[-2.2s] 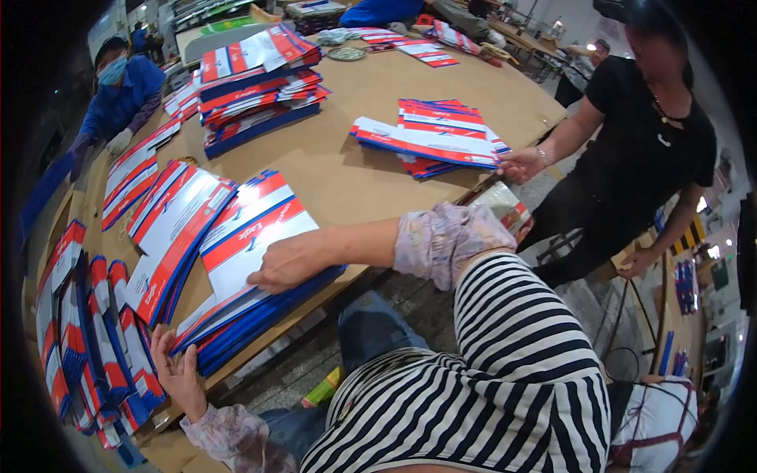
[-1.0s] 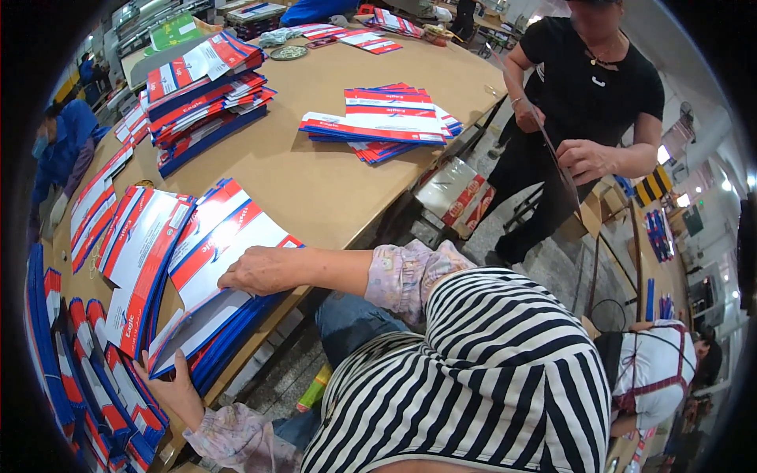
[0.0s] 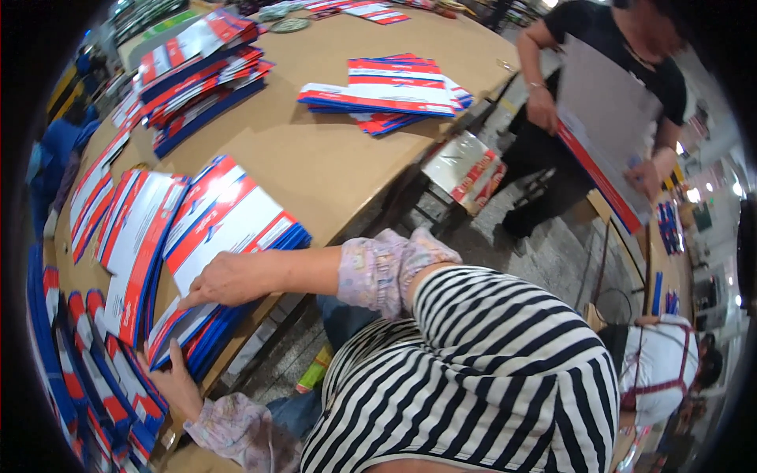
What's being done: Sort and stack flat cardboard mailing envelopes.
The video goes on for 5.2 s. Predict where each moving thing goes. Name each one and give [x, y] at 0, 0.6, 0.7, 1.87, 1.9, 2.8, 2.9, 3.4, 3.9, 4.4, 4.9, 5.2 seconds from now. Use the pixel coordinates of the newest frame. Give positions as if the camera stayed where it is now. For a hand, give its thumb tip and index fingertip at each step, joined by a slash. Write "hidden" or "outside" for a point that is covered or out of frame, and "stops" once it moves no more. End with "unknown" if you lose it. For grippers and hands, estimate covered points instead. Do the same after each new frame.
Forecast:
batch of red, white and blue flat cartons: [213, 242] [95, 218] [111, 218] [131, 240] stops
left hand: [171, 342]/[141, 345] [199, 336]/[186, 339] [199, 335]/[186, 337] [185, 307]/[182, 301] [184, 307]/[182, 301] [178, 313]/[177, 306] [179, 308]/[177, 301] [185, 306]/[181, 299] [187, 307]/[181, 300] [184, 311]/[179, 304] stops
right hand: [213, 292]/[185, 302] [120, 199]/[86, 229] [123, 225]/[99, 241] [257, 310]/[217, 275] unknown

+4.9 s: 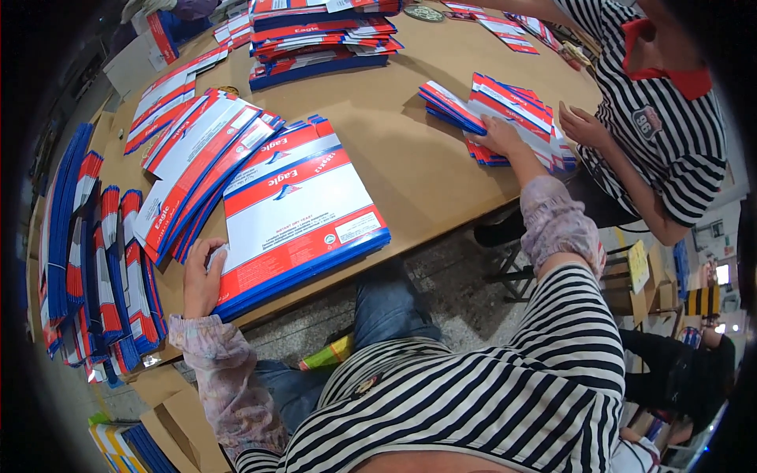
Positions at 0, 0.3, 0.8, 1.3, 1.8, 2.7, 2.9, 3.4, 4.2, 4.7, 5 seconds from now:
bunch of red, white and blue flat cartons: [503, 118] [506, 111] [523, 127] [521, 127] [523, 125] [491, 131] [475, 133] [472, 133] [474, 126] stops
right hand: [466, 140]/[482, 119] [479, 119]/[480, 111] [520, 159]/[516, 137] [538, 141]/[558, 135] [549, 143]/[568, 143] [532, 144]/[553, 142] [516, 143]/[540, 139] [471, 133]/[490, 110] [340, 285]/[299, 228] [322, 273]/[298, 226] [318, 266]/[302, 223]

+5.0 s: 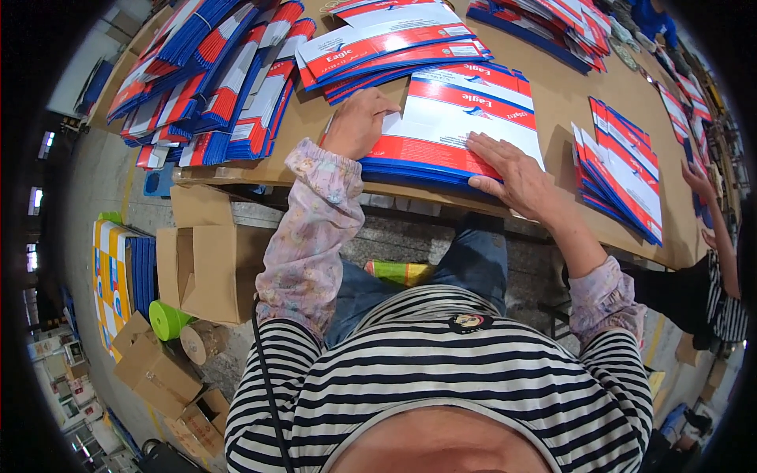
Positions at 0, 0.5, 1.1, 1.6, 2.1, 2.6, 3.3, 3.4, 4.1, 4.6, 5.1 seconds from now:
batch of red, white and blue flat cartons: [459, 125] [459, 126] [456, 120] [460, 113] [462, 110] [496, 63] [616, 164] [614, 164] [627, 171] stops
batch of red, white and blue flat cartons: hidden hidden hidden hidden hidden [457, 128] [457, 128] [457, 128] [457, 128] [449, 120] [498, 103]
left hand: [386, 111]/[394, 110] [385, 112]/[391, 108] [398, 106]/[396, 103] [370, 93]/[370, 84] [353, 126]/[314, 114] [396, 142]/[378, 130] [397, 131]/[382, 116] [397, 133]/[383, 116] [384, 112]/[382, 104] [388, 149]/[387, 138] [377, 136]/[360, 115]
right hand: [470, 183]/[474, 141] [471, 178]/[473, 140] [472, 173]/[471, 145] [485, 156]/[481, 142] [487, 148]/[474, 131] [578, 122]/[565, 82] [641, 219]/[632, 194] [639, 212]/[631, 189] [474, 188]/[468, 144] [478, 168]/[472, 146] [526, 125]/[509, 103]

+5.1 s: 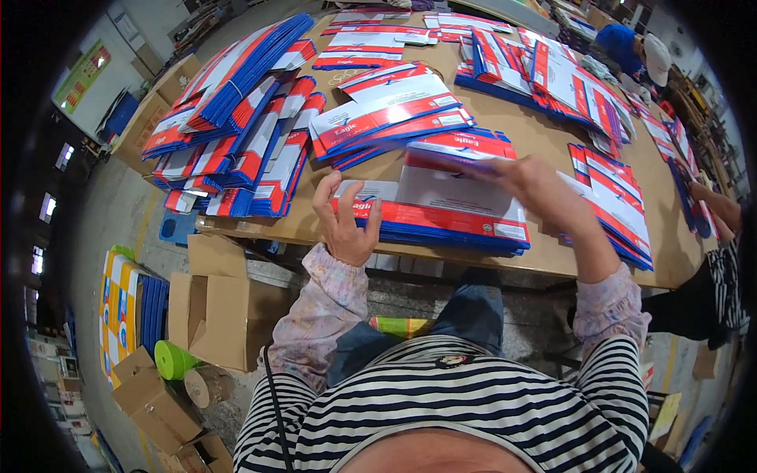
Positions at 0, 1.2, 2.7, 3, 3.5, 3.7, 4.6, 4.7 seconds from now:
batch of red, white and blue flat cartons: [485, 163] [615, 205] [615, 205] [615, 205] hidden hidden hidden hidden
batch of red, white and blue flat cartons: [447, 201] [447, 201] [505, 171] [595, 136] [605, 191] [610, 199] stops
left hand: [378, 200]/[363, 182] [396, 195]/[387, 181] [355, 168]/[358, 175] [372, 190]/[372, 180] [383, 196]/[380, 185] [393, 189]/[389, 179] [387, 172]/[386, 169] [386, 167]/[384, 166]
right hand: [505, 180]/[490, 162] [463, 254]/[463, 202] [496, 200]/[499, 185] [644, 191]/[633, 163] [628, 240]/[622, 218] [554, 222]/[553, 192] [459, 247]/[459, 204] [456, 248]/[455, 204]

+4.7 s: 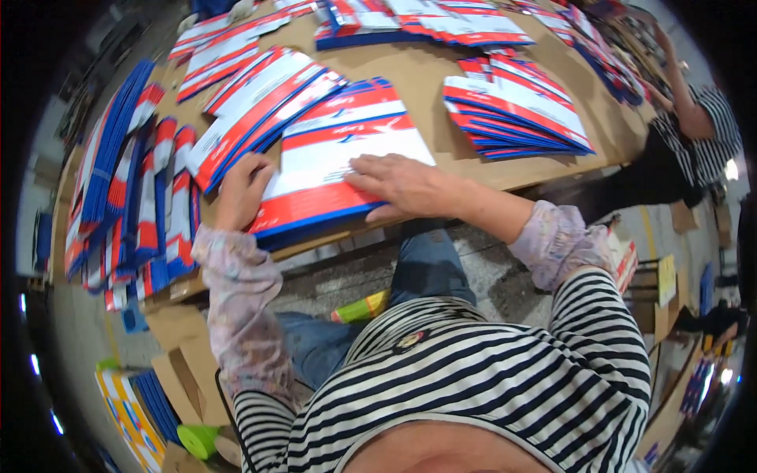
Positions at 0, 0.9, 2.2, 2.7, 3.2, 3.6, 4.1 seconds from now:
batch of red, white and blue flat cartons: [341, 156] [530, 103] [525, 102] [525, 102] hidden hidden hidden
batch of red, white and blue flat cartons: hidden [341, 154] [348, 159] [355, 139] [511, 98] [529, 95] [514, 103]
left hand: [270, 169]/[269, 169] [275, 187]/[271, 175] [283, 190]/[281, 178] [216, 186]/[217, 182] [302, 196]/[288, 181] [301, 187]/[292, 177] [282, 188]/[282, 176]
right hand: [370, 217]/[350, 174] [532, 132]/[522, 111] [392, 193]/[368, 175] [414, 154]/[379, 133] [558, 143]/[535, 122] [581, 143]/[564, 122] [415, 211]/[387, 171]

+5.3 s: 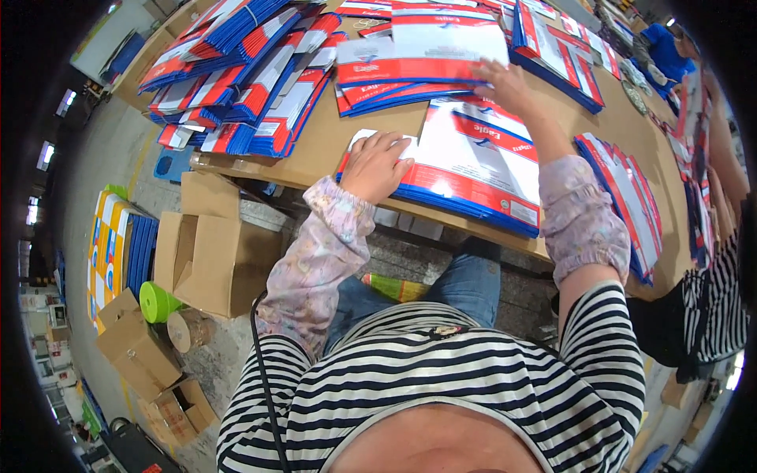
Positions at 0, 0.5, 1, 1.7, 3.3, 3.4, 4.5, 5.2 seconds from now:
batch of red, white and blue flat cartons: [467, 160] [467, 160] [465, 154] [480, 140] [632, 194] [632, 194] hidden hidden
batch of red, white and blue flat cartons: hidden hidden hidden [467, 190] [482, 163] [491, 162] [614, 190] [614, 190]
left hand: [407, 161]/[405, 141] [403, 146]/[408, 135] [398, 134]/[398, 128] [355, 99]/[359, 98] [402, 130]/[397, 131] [404, 126]/[401, 127] [412, 149]/[411, 140] [408, 149]/[410, 140]
right hand: [477, 90]/[469, 68] [465, 228]/[459, 168] [467, 225]/[466, 167] [536, 178]/[517, 139] [486, 224]/[472, 183] [495, 224]/[481, 184] [476, 229]/[476, 178] [471, 225]/[477, 181]

